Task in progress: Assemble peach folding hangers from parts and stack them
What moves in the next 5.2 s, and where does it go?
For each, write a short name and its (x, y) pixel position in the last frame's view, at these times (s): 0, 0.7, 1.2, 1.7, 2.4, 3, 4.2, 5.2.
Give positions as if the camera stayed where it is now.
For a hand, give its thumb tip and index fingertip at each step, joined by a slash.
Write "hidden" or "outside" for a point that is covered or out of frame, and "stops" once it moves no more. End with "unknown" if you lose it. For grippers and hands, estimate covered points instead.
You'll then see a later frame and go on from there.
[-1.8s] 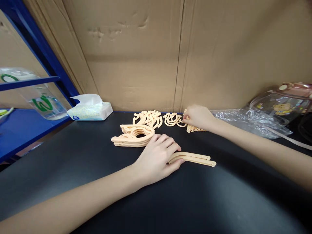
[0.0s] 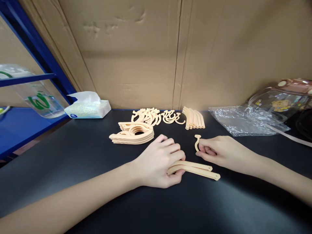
small notched peach hanger end piece: hidden hidden hidden (137, 115) (130, 110) (175, 137) (175, 144) (175, 144)
left hand: (183, 171)/(183, 164) (184, 170)/(183, 163) (169, 120)/(166, 120) (139, 116)/(131, 117) (133, 114)/(126, 115) (175, 137)/(173, 137) (167, 121)/(162, 123) (152, 113)/(142, 114)
right hand: (199, 153)/(207, 156) (199, 150)/(205, 154) (202, 144)/(202, 147) (205, 137)/(208, 141) (208, 137)/(215, 145) (205, 137)/(211, 143) stops

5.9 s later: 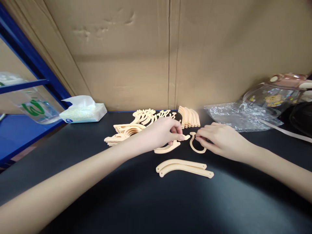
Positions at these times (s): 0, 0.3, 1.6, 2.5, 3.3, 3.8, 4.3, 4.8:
long peach hanger arm: (186, 169) (186, 169) (186, 169) (186, 169) (191, 172) (160, 166) (152, 155) (158, 151)
peach hanger hook: (195, 148) (195, 148) (195, 148) (196, 149) (193, 132) (190, 133) (189, 133) (187, 129)
small notched peach hanger end piece: (170, 148) (171, 152) (170, 143) stops
left hand: (189, 137)/(181, 141) (185, 143)/(180, 144) (179, 137)/(178, 136) (171, 178)/(166, 174) (174, 174)/(168, 172) (165, 140)/(165, 146) (172, 158)/(164, 168) (174, 155)/(168, 156)
right hand: (197, 138)/(203, 143) (198, 138)/(203, 143) (198, 137)/(199, 140) (200, 137)/(191, 137) (189, 138)/(187, 141) (189, 139)/(190, 145) (188, 141)/(188, 145) (188, 143)/(187, 145)

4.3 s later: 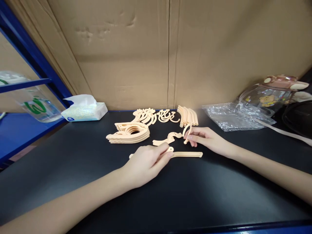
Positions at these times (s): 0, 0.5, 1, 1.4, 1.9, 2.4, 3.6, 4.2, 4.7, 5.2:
long peach hanger arm: (152, 151) (157, 147) (164, 147) stops
left hand: (172, 152)/(163, 161) (173, 150)/(168, 152) (174, 151)/(178, 148) (175, 152)/(181, 146) (175, 153)/(181, 146) (174, 152)/(181, 146) (174, 151)/(182, 146) (172, 151)/(180, 144) (169, 151)/(179, 145) (168, 150)/(178, 146)
right hand: (186, 137)/(186, 142) (186, 139)/(186, 142) (189, 136)/(187, 130) (188, 137)/(186, 130) (188, 140)/(188, 134) (187, 139)/(186, 134) (185, 139)/(185, 132) (187, 137)/(184, 129) (185, 140)/(183, 131) (185, 140)/(183, 128)

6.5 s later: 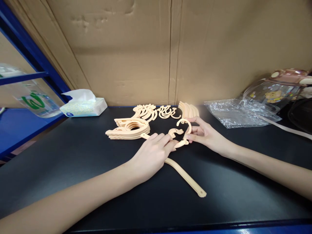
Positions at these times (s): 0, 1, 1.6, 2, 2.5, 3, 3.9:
long peach hanger arm: (164, 144) (152, 154) (148, 163) (149, 168) (150, 164) (152, 164) (146, 157)
long peach hanger arm: (183, 174) (191, 154) (194, 150) (193, 149) (193, 153) (193, 157) (193, 156)
peach hanger hook: (188, 124) (167, 119) (167, 123) (171, 129) (172, 127) (172, 128) (180, 130)
left hand: (167, 147)/(176, 144) (167, 145)/(169, 133) (171, 140)/(176, 146) (174, 146)/(179, 146) (174, 150)/(177, 150) (175, 152)/(178, 157) (173, 148)/(170, 164)
right hand: (185, 136)/(186, 123) (187, 155)/(182, 156) (184, 152)/(185, 152) (184, 152)/(184, 149) (184, 157)/(182, 151) (182, 159)/(182, 156) (182, 157)/(189, 159)

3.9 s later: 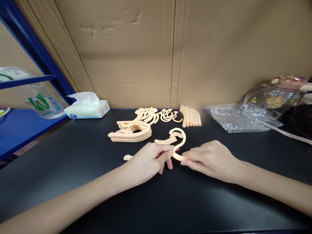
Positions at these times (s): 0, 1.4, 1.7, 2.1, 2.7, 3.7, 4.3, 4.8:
long peach hanger arm: (149, 160) (187, 153) (191, 153) (195, 147) (198, 148) (196, 149) (195, 153) (194, 154)
long peach hanger arm: (195, 161) (192, 127) (193, 129) (194, 129) (195, 130) (198, 126) (196, 127) (193, 132)
peach hanger hook: (182, 133) (189, 132) (188, 134) (191, 133) (191, 134) (193, 133) (191, 135) (189, 139)
small notched peach hanger end piece: (170, 138) (170, 138) (170, 138) (173, 137) (172, 141) (170, 150) (171, 154) (170, 155)
left hand: (176, 152)/(172, 168) (177, 156)/(180, 151) (176, 157)/(183, 152) (178, 161)/(180, 142) (164, 149)/(175, 142) (174, 152)/(171, 151) (178, 158)/(167, 153) (175, 158)/(162, 154)
right hand: (184, 161)/(191, 163) (198, 135)/(199, 138) (197, 134)/(193, 131) (200, 132)/(195, 130) (191, 150)/(194, 148) (191, 153)/(190, 149) (188, 156)/(189, 153) (188, 158)/(191, 158)

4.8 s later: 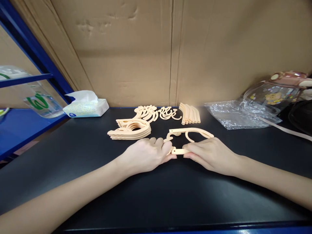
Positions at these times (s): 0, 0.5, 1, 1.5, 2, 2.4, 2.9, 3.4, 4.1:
left hand: (174, 155)/(161, 151) (173, 153)/(161, 151) (174, 156)/(161, 156) (174, 154)/(163, 157) (173, 155)/(163, 153) (173, 155)/(162, 152) (172, 155)/(162, 156) (170, 156)/(161, 159) (173, 159)/(163, 159)
right hand: (187, 154)/(190, 155) (187, 154)/(189, 153) (187, 155)/(188, 150) (187, 155)/(188, 149) (185, 154)/(187, 149) (186, 156)/(188, 153) (186, 157)/(186, 154) (186, 157)/(189, 157) (186, 158)/(187, 152)

